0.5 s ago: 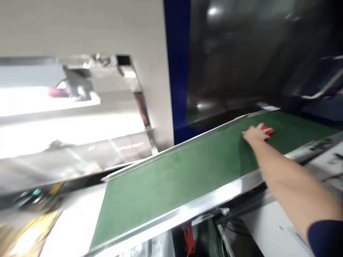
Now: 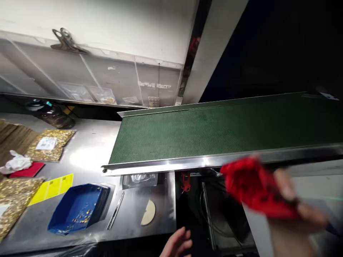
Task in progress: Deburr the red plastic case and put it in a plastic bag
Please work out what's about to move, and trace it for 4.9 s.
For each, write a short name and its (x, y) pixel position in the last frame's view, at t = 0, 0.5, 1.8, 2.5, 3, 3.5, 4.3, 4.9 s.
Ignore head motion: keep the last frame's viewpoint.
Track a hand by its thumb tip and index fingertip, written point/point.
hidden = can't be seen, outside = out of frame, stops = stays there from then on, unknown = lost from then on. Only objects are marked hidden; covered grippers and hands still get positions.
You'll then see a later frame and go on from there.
small metal nail clipper: hidden hidden hidden (168, 188) (168, 188) (168, 188) (171, 192) outside

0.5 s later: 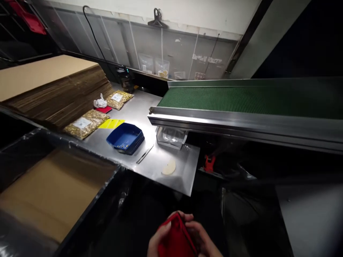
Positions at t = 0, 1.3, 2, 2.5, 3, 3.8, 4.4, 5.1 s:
small metal nail clipper: hidden hidden (190, 151) (190, 151) (190, 151) (193, 155) outside outside

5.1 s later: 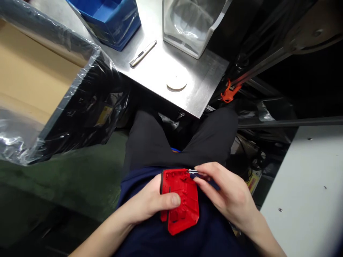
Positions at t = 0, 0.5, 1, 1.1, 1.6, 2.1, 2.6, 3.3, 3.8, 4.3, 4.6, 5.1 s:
red plastic case with black trim: (180, 201) (175, 207) (169, 200) (167, 195) (162, 180) (171, 173) (171, 178) (168, 175) (168, 174) (166, 167) (165, 158) (166, 171)
small metal nail clipper: (195, 173) (171, 178) (204, 100) (202, 83) (192, 74) stops
left hand: (183, 199)/(191, 188) (180, 208)/(191, 195) (160, 198)/(178, 163) (157, 195)/(176, 163) (165, 177)/(166, 157) (166, 148)/(176, 150) (171, 164)/(179, 162) (161, 152)/(177, 160) (166, 153)/(176, 160) (167, 156)/(172, 152) (158, 141)/(169, 137) (162, 147)/(171, 147)
right hand: (198, 182)/(194, 173) (185, 189)/(174, 179) (201, 101)/(203, 99) (199, 83)/(203, 81) (182, 152)/(179, 157) (172, 191)/(175, 194) (168, 180)/(167, 186) (165, 176)/(164, 177) (166, 174)/(165, 176) (177, 164)/(170, 171) (171, 169)/(170, 174) (170, 168)/(177, 180)

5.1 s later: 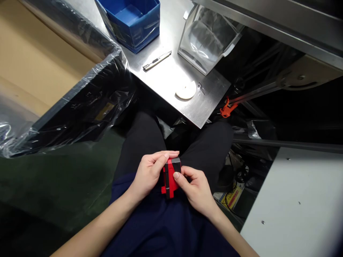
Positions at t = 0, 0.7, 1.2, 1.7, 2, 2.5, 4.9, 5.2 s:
red plastic case with black trim: (171, 178) (172, 161) (174, 167) (145, 169) (137, 171) (127, 167) hidden (130, 209)
beige half-round sponge: (186, 91) (186, 91) (186, 91) (186, 91) (184, 94) (181, 150) hidden (128, 216)
left hand: (170, 152)/(178, 154) (176, 162)/(174, 147) (166, 153)/(178, 150) (132, 151)/(149, 148) (119, 159)/(142, 152) (150, 182)/(121, 146) (124, 185)/(132, 193) (121, 181)/(136, 186)
right hand: (175, 174)/(180, 187) (172, 180)/(174, 178) (179, 179)/(175, 177) (180, 133)/(177, 134) (189, 100)/(181, 86) (180, 144)/(179, 143) outside/(43, 237) (138, 209)/(142, 213)

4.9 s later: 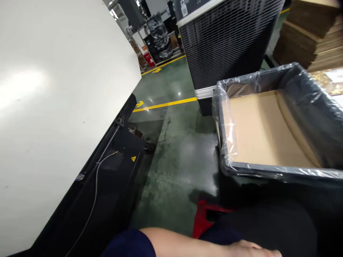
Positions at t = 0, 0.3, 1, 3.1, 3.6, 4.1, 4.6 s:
left hand: outside (286, 253)/outside outside unknown
right hand: (215, 232)/(215, 204) outside outside unknown

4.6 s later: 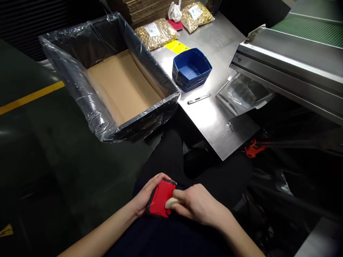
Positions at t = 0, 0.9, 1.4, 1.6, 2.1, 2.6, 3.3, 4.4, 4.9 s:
red plastic case with black trim: (161, 198) (159, 195) (157, 191) (158, 185) (167, 187) (164, 185) (157, 196) hidden hidden
beige half-round sponge: (171, 203) (168, 193) (201, 130) (210, 114) stops
orange air blow gun: (254, 149) (254, 149) (254, 149) (254, 149) (247, 148) (206, 210) (203, 187) (259, 152) (260, 142)
left hand: (162, 174)/(169, 182) (160, 172)/(167, 179) (156, 167)/(165, 172) (157, 166)/(164, 167) (165, 164)/(174, 167) (163, 174)/(168, 167) (153, 211)/(168, 166) unknown
right hand: (174, 203)/(176, 202) (170, 199)/(174, 198) (201, 127)/(202, 127) (224, 121)/(227, 119) (253, 150)/(249, 142) (216, 215)/(216, 213) (204, 201)/(223, 200) (264, 155)/(259, 147) (256, 150)/(265, 145)

